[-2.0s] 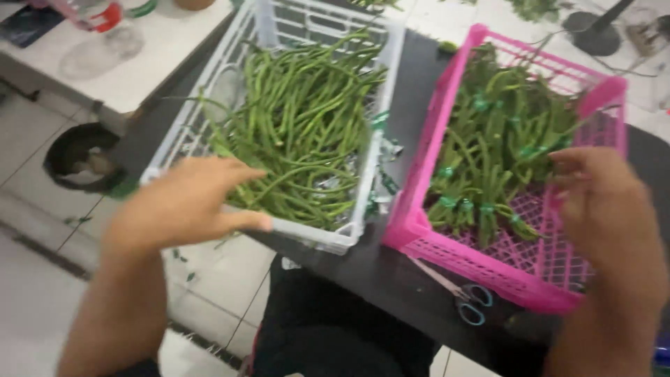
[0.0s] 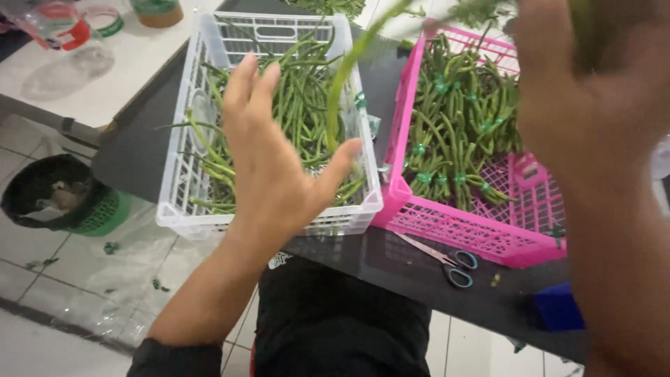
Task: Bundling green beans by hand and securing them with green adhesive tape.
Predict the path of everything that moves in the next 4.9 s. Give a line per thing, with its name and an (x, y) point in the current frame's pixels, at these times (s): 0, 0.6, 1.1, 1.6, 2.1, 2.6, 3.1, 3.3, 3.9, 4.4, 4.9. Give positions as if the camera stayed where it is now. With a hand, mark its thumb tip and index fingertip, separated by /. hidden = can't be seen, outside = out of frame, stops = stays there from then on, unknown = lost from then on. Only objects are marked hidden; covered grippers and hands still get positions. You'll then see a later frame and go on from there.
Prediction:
bunch of long green beans: hidden (604, 174) (496, 238) (484, 247) (539, 309) (528, 305) (465, 278) (461, 275) (454, 287) (464, 276) (466, 265)
left hand: (357, 141)/(281, 73) (450, 161)/(472, 136) (426, 202)/(434, 211) (431, 223)/(458, 209) (544, 338)/(514, 306) (529, 297)/(524, 318) (457, 259)/(467, 278) (455, 262)/(465, 278) (445, 283)/(453, 276) (453, 264)/(462, 248) (455, 252)/(473, 256)

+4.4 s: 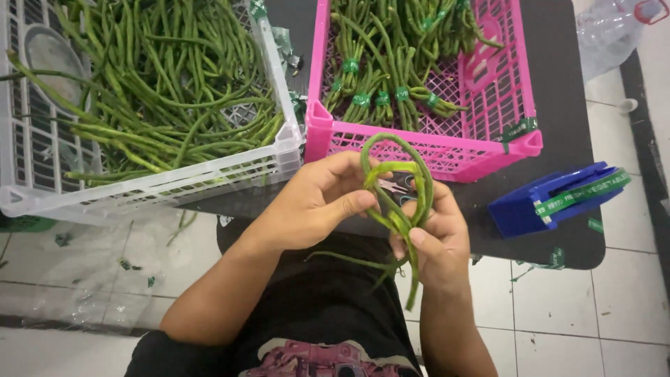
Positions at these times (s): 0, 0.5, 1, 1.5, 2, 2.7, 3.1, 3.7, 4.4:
bunch of long green beans: (400, 204) (401, 191) (393, 178) (390, 183) (372, 205) (326, 194) (351, 218) (396, 239) (435, 246)
left hand: (379, 194)/(390, 173) (379, 180)/(403, 180) (402, 195)/(425, 179) (386, 201)/(407, 169) (404, 205)/(420, 228) (323, 195)/(347, 210) (350, 186)/(347, 200) (409, 223)/(383, 232) (447, 271)/(445, 250)
right hand: (412, 232)/(418, 182) (397, 218)/(421, 171) (389, 206)/(405, 166) (391, 212)/(400, 165) (390, 225)/(437, 174) (377, 255)/(371, 235) (428, 271)/(377, 262) (430, 238)/(404, 236) (438, 283)/(448, 226)

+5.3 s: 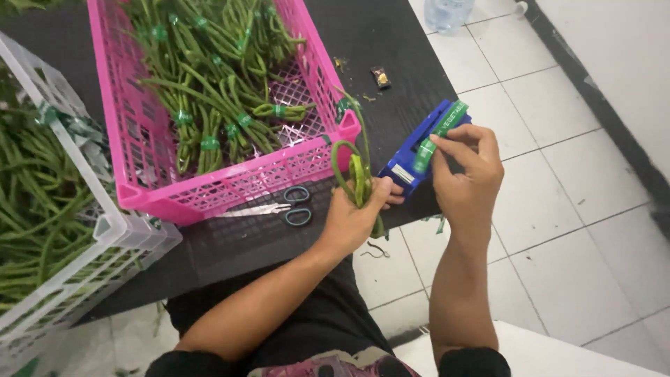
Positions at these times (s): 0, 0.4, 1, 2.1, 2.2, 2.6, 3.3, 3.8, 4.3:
bunch of long green beans: (358, 185) (349, 184) (306, 220) (300, 226) (298, 229) (304, 235) (297, 250) (267, 265) (199, 240)
strip of green printed tape: (427, 153) (392, 182) (373, 204) (369, 206) (368, 209) (369, 212) (362, 222) (340, 238) (297, 236)
left hand: (390, 180)/(398, 192) (367, 177)/(384, 183) (350, 231)/(322, 244) (336, 234)/(311, 250) (335, 237)/(310, 253) (336, 246)/(316, 261) (331, 253)/(308, 273) (307, 263)/(286, 285) (216, 255)/(252, 245)
right hand: (433, 144)/(432, 138) (384, 185)/(384, 187) (364, 211)/(360, 213) (388, 185)/(364, 171) (387, 188)/(362, 176) (394, 184)/(354, 184) (390, 182)/(359, 177) (363, 209)/(360, 168) (280, 259)/(325, 171)

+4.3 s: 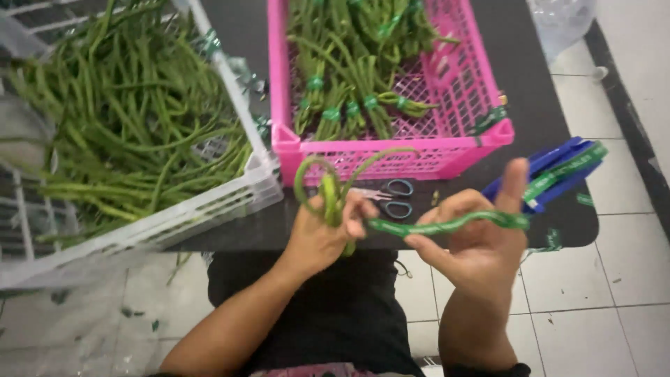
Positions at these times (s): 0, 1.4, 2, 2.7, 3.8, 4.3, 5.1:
bunch of long green beans: (330, 201) (325, 204) (316, 214) (329, 259) (319, 202) (328, 214) (322, 199)
strip of green printed tape: (445, 224) (405, 198) (378, 215) (406, 199) (374, 210) (393, 215) (372, 217)
left hand: (359, 220)/(369, 222) (361, 199)/(357, 217) (341, 206)/(371, 215) (357, 259)/(403, 234) (360, 208)/(349, 189) (378, 203)/(366, 208) (350, 225)/(341, 189)
right hand: (411, 243)/(521, 166) (353, 227)/(455, 160) (401, 194)/(412, 154) (390, 189)/(377, 159) (385, 201)/(379, 167) (379, 201)/(382, 170) (359, 206)/(361, 172)

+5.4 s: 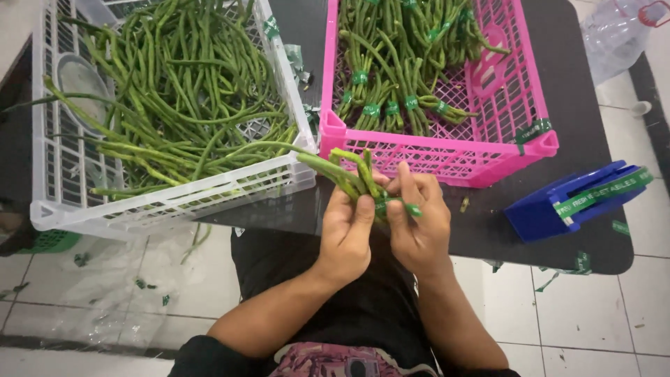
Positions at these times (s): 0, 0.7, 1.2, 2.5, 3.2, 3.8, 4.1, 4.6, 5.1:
bunch of long green beans: (364, 184) (378, 192) (387, 183) (385, 226) (359, 224) (366, 257) (401, 154) (460, 50) (460, 50)
strip of green printed tape: (398, 204) (401, 208) (408, 202) hidden (378, 253) (414, 165) (430, 127) (454, 72) (454, 72)
left hand: (368, 198)/(379, 178) (376, 197)/(396, 188) (399, 196)/(398, 173) (412, 251)/(430, 230) (381, 257)/(422, 240) (382, 284)/(413, 226) (355, 231)/(371, 136) (307, 240)/(308, 245) (270, 240)/(272, 238)
right hand: (395, 201)/(403, 165) (423, 195)/(423, 155) (417, 190)/(420, 158) (369, 249)/(388, 163) (388, 248)/(361, 214) (384, 259)/(355, 229) (437, 182)/(428, 179) (466, 59)/(483, 40) (459, 70)/(471, 47)

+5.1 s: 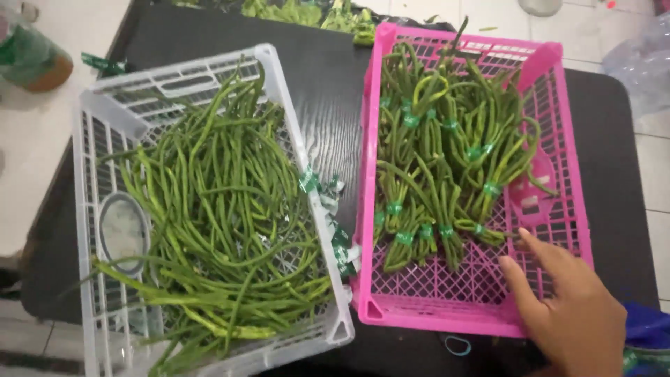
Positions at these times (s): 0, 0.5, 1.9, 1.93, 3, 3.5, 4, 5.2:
bunch of long green beans: hidden hidden hidden hidden (295, 138) (288, 191) (242, 185) (231, 151)
left hand: (292, 308)/(293, 302) (341, 318)/(336, 304) (243, 227)/(198, 152) (250, 224)/(203, 144) (280, 187)/(287, 174) (262, 208)/(289, 173) (239, 204)/(238, 181) (228, 212)/(239, 205)
right hand: (506, 261)/(519, 228) (507, 295)/(520, 254) (471, 287)/(479, 217) (467, 275)/(474, 201) (359, 193)/(400, 119) (330, 225)/(338, 191) (275, 192)/(277, 197) (293, 195)/(314, 104)

